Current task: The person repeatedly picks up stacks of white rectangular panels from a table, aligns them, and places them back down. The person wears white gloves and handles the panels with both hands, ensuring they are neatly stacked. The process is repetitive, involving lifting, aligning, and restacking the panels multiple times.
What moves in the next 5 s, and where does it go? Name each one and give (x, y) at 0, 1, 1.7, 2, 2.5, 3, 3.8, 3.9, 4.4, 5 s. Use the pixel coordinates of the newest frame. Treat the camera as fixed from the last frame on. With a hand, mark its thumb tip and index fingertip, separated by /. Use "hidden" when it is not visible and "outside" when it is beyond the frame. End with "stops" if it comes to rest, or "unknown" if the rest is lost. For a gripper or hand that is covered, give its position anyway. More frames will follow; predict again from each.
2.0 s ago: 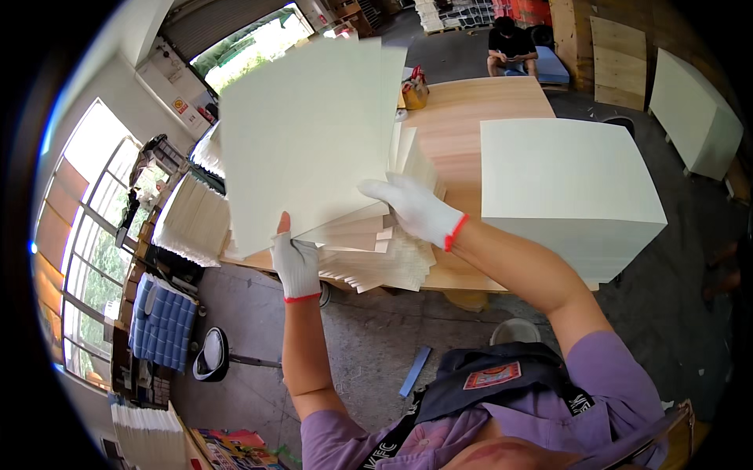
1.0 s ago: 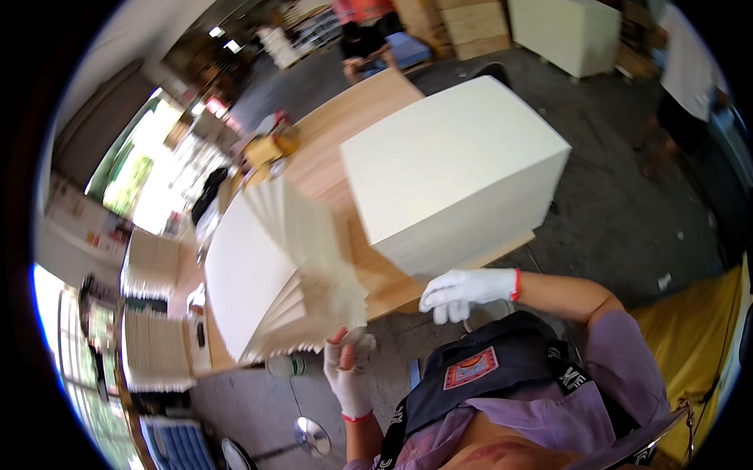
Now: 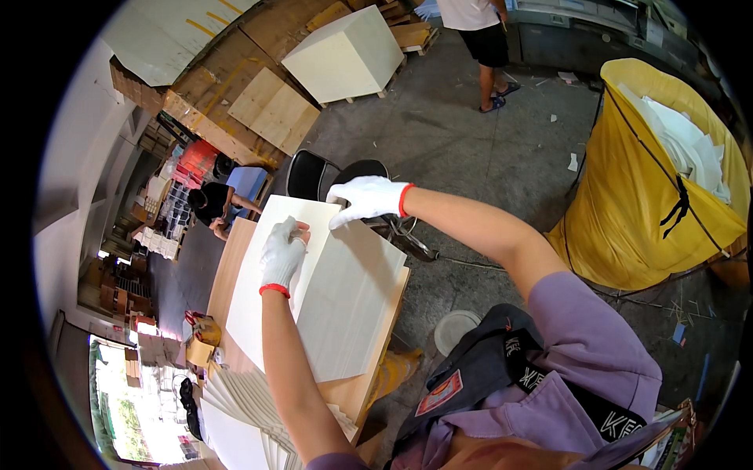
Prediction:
fanned bundle of white panels: (273, 270) (268, 288) stops
left hand: (305, 235)/(304, 230) (313, 234)/(315, 222) (317, 231)/(310, 210) (329, 236)/(319, 221) (311, 228)/(309, 214) (326, 234)/(318, 221) (327, 238)/(320, 215) (324, 240)/(317, 215) (322, 228)/(313, 210) (324, 233)/(316, 217)
right hand: (333, 228)/(338, 204) (310, 195)/(331, 202) (316, 193)/(333, 200) (317, 191)/(331, 200) (316, 194)/(332, 200) (318, 193)/(331, 198) (320, 193)/(334, 198) (331, 184)/(347, 187) (329, 213)/(342, 197) (321, 192)/(330, 201)

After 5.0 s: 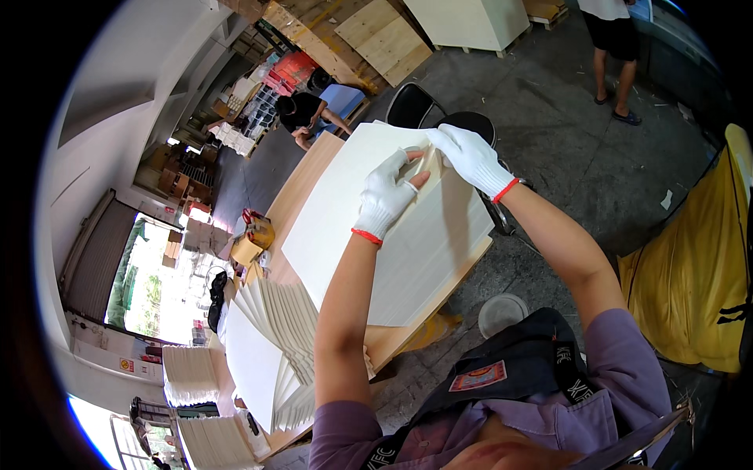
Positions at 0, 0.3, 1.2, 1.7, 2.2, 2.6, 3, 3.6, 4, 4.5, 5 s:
right hand: (433, 133)/(438, 144) (430, 133)/(444, 145) (432, 133)/(445, 147) (433, 133)/(445, 148) (445, 136)/(466, 142) (435, 159)/(450, 146) (431, 134)/(439, 144) (434, 136)/(437, 143) (431, 137)/(446, 151) stops

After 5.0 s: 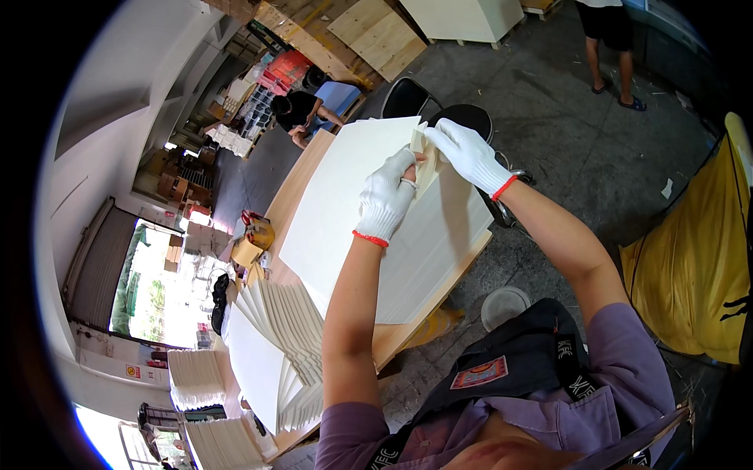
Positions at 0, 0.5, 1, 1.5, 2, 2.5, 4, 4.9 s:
fanned bundle of white panels: (344, 206) (344, 206) (345, 208) (343, 206) (342, 206) (343, 206) (344, 211) (417, 242)
left hand: (416, 169)/(419, 157) (427, 175)/(421, 158) (419, 182)/(416, 161) (419, 170)/(415, 153) (417, 168)/(412, 152) (422, 174)/(421, 157) (416, 179)/(407, 149) (398, 314)/(396, 297)
right hand: (430, 131)/(443, 143) (431, 130)/(444, 144) (437, 158)/(458, 152) (424, 132)/(428, 137) (428, 135)/(430, 137) (431, 133)/(433, 137) (422, 131)/(415, 131) (504, 182)/(490, 176)

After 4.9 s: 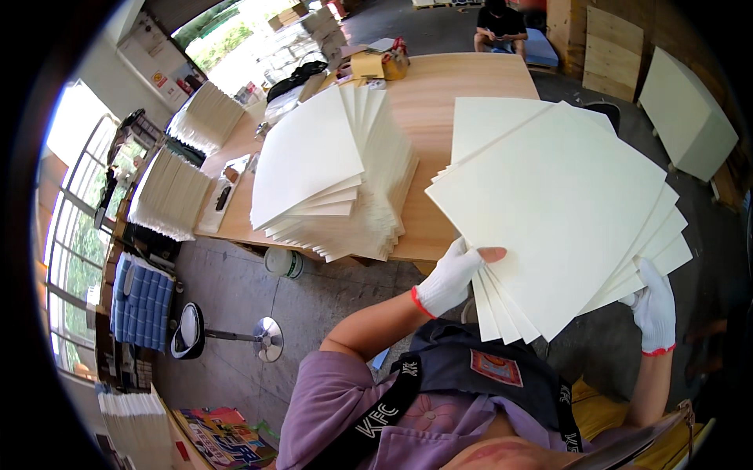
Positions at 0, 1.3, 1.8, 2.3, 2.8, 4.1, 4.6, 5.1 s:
fanned bundle of white panels: (553, 217) (316, 143) stops
left hand: (497, 247)/(497, 232) (269, 235)/(274, 223) (567, 214)/(579, 203) (591, 174)/(597, 169) (596, 187)/(603, 169) (596, 190)/(600, 175) (602, 175)/(609, 170) (599, 191)/(610, 176)
right hand: (641, 261)/(632, 244) (383, 208)/(369, 211) (654, 206)/(647, 208) (623, 177)/(633, 190) (638, 171)/(626, 182) unknown

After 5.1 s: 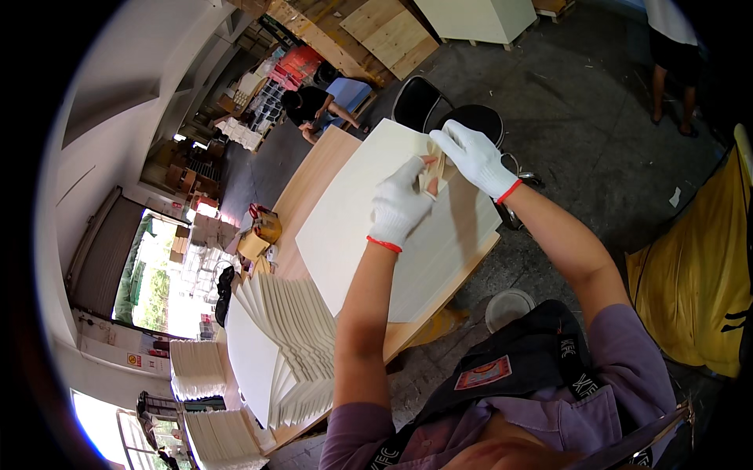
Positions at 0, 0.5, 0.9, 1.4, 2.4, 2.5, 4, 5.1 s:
right hand: (434, 133)/(449, 145) (449, 161)/(467, 151) (439, 136)/(445, 143) (441, 136)/(449, 144) (443, 137)/(453, 146) (443, 137)/(453, 146) (443, 160)/(454, 148) (443, 139)/(442, 141)

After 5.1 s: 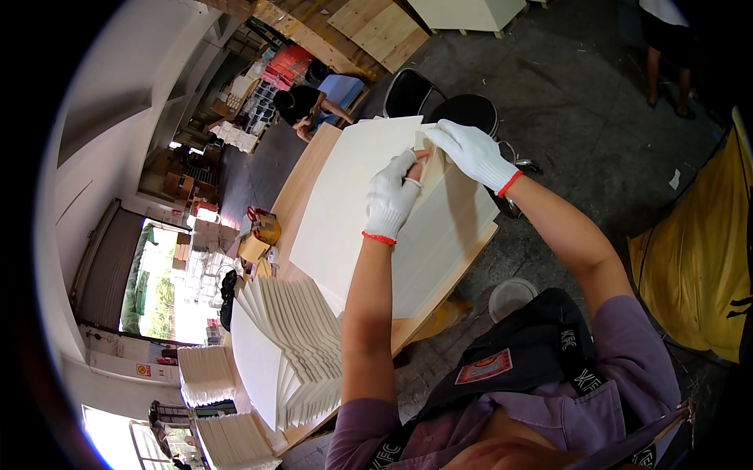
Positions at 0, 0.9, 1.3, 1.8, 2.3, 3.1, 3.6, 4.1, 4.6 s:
right hand: (433, 132)/(433, 134) (435, 133)/(436, 136) (434, 132)/(439, 139) (436, 133)/(446, 140) (444, 158)/(463, 152) (435, 134)/(431, 133) (436, 133)/(433, 136) (436, 135)/(436, 137) (435, 134)/(443, 141)

